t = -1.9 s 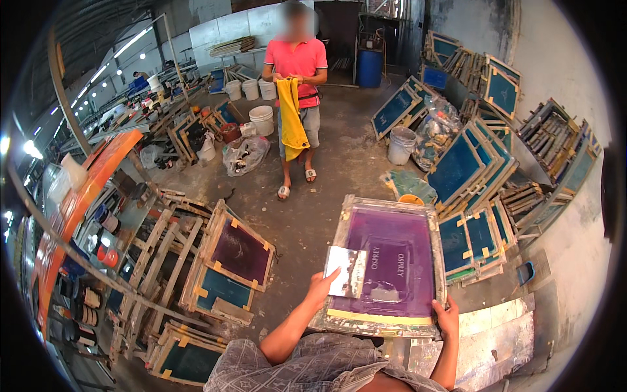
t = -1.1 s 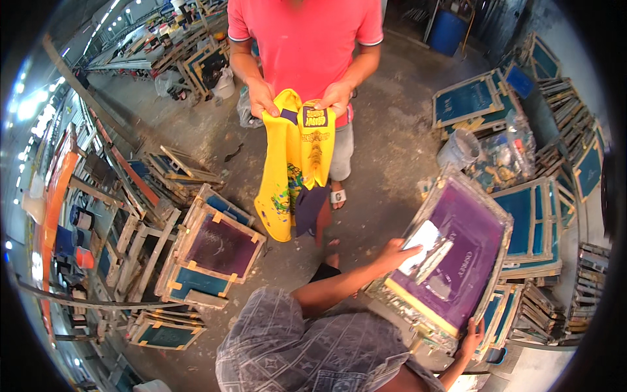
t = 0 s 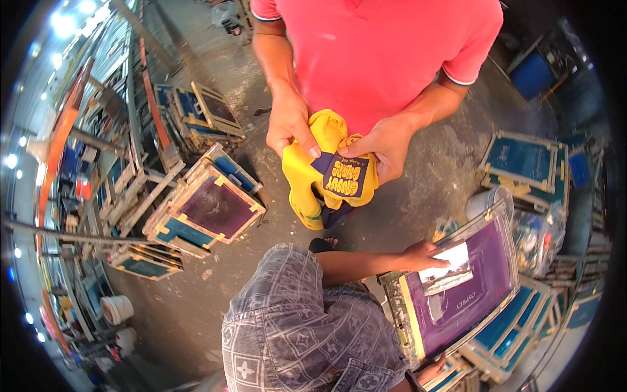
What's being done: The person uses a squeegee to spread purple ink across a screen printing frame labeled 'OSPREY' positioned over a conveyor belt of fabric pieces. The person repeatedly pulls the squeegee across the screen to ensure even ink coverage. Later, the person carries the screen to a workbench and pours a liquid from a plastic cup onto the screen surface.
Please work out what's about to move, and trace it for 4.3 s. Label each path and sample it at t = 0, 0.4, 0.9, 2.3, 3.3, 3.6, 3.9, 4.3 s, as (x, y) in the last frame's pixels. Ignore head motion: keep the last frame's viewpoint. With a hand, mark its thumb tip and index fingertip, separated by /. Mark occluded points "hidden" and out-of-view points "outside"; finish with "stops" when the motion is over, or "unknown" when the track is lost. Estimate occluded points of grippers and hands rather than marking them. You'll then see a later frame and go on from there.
purple OSPREY screen printing frame: (457, 284) (492, 238) (507, 164) (497, 108) stops
small metal squeegee: (446, 269) (470, 233) (479, 169) (481, 127) stops
left hand: (447, 266)/(431, 265) (472, 234)/(464, 229) (480, 173)/(472, 167) (485, 130)/(469, 128) (484, 129)/(470, 127) (486, 129)/(474, 125) (484, 130)/(470, 126) (484, 130)/(469, 128)
right hand: (446, 354)/(445, 350) (479, 306)/(482, 303) (507, 205)/(507, 201) (496, 142)/(492, 139) (490, 133)/(484, 130) (493, 131)/(487, 129) stops

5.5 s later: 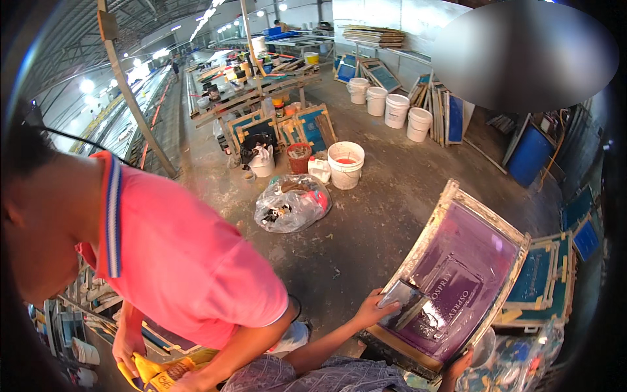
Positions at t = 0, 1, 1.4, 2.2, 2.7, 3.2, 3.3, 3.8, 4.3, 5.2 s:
purple OSPREY screen printing frame: (454, 282) (316, 204) (269, 184) (250, 131) (249, 131) (243, 121) stops
small metal squeegee: (403, 305) (296, 224) (248, 197) (228, 136) (227, 131) (235, 129) (234, 126) (250, 123) (251, 129) (249, 117)
metal spatula with dark handle: hidden hidden hidden hidden (207, 103) (207, 103) (207, 103) (207, 103) (201, 106) (206, 119)
left hand: (397, 306)/(396, 300) (289, 225)/(294, 229) (241, 195)/(246, 199) (224, 133)/(227, 138) (227, 127)/(229, 133) (231, 131)/(232, 127) (233, 130)/(234, 125) (219, 110)/(219, 104) (200, 108)/(203, 102) (207, 112)/(195, 115)
right hand: (472, 347)/(468, 341) (361, 194)/(360, 201) (307, 171)/(308, 177) (268, 134)/(274, 140) (272, 138)/(277, 143) (243, 127)/(246, 118) (234, 128)/(236, 118) (248, 123)/(253, 124) (249, 129)/(254, 129) (247, 119)/(251, 118)

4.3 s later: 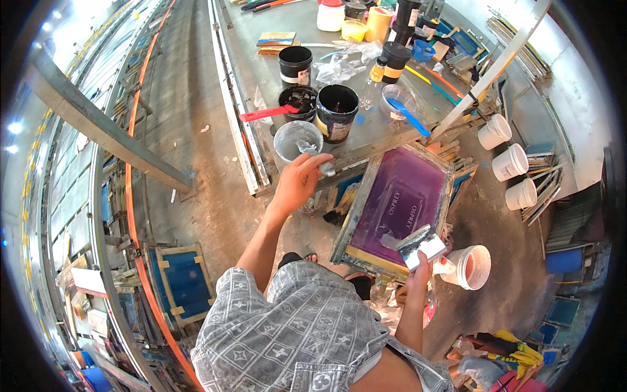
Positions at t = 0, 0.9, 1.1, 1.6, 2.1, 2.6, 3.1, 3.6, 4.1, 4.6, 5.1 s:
small metal squeegee: (420, 246) (424, 220) (413, 209) (401, 182) (375, 245) (380, 250) (385, 248) (389, 248) (420, 230) (464, 217) (469, 224)
clear plastic cup of gray ink: (298, 143) (289, 142) (293, 148) (305, 198) (284, 204) (286, 219) (287, 223) (324, 235) (357, 225) (404, 206) (413, 202)
metal spatula with dark handle: (317, 160) (303, 168) (298, 175) (260, 258) (223, 267) (208, 255) (230, 222) (260, 243) (309, 215) (368, 186) (362, 174)
left hand: (316, 172)/(331, 156) (311, 153)/(270, 147) (312, 160)/(275, 151) (321, 232)/(276, 193) (274, 250)/(255, 195) (252, 268)/(262, 216) (255, 228)/(282, 203) (288, 225)/(314, 213) (328, 212)/(351, 208) (377, 192)/(397, 191) (383, 190)/(410, 187)
right hand: (419, 252)/(425, 246) (423, 228)/(428, 221) (419, 214)/(418, 204) (407, 187)/(404, 181) (382, 248)/(376, 244) (385, 256)/(378, 250) (392, 254)/(384, 249) (397, 260)/(391, 252) (423, 240)/(425, 231) (460, 225)/(465, 212) (460, 229)/(469, 216)

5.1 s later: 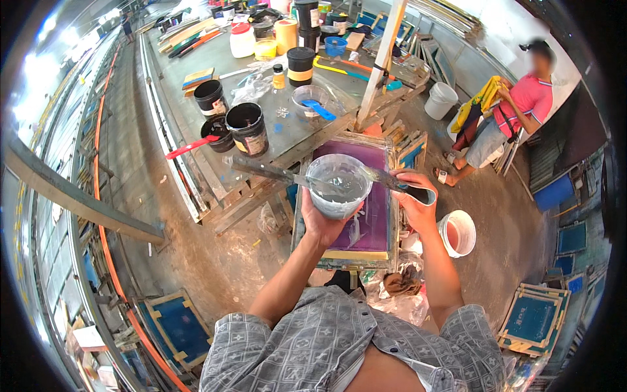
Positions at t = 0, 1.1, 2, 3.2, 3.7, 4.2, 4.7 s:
small metal squeegee: (400, 185) (407, 153) (361, 192) (349, 243) (349, 242) (390, 157) (408, 168)
clear plastic cup of gray ink: (337, 184) (326, 185) (286, 209) hidden (267, 235) (318, 197) (354, 185)
metal spatula with dark handle: (281, 174) (263, 166) (217, 197) hidden (215, 231) (281, 184) (304, 159)
left hand: (304, 182)/(334, 171) (282, 185)/(318, 169) (245, 215)/(275, 197) unknown
right hand: (392, 193)/(396, 177) (404, 173)/(413, 162) (373, 193)/(364, 187) (347, 248)/(356, 239) (343, 238)/(345, 236) (390, 162)/(391, 151) (401, 183)/(409, 162)

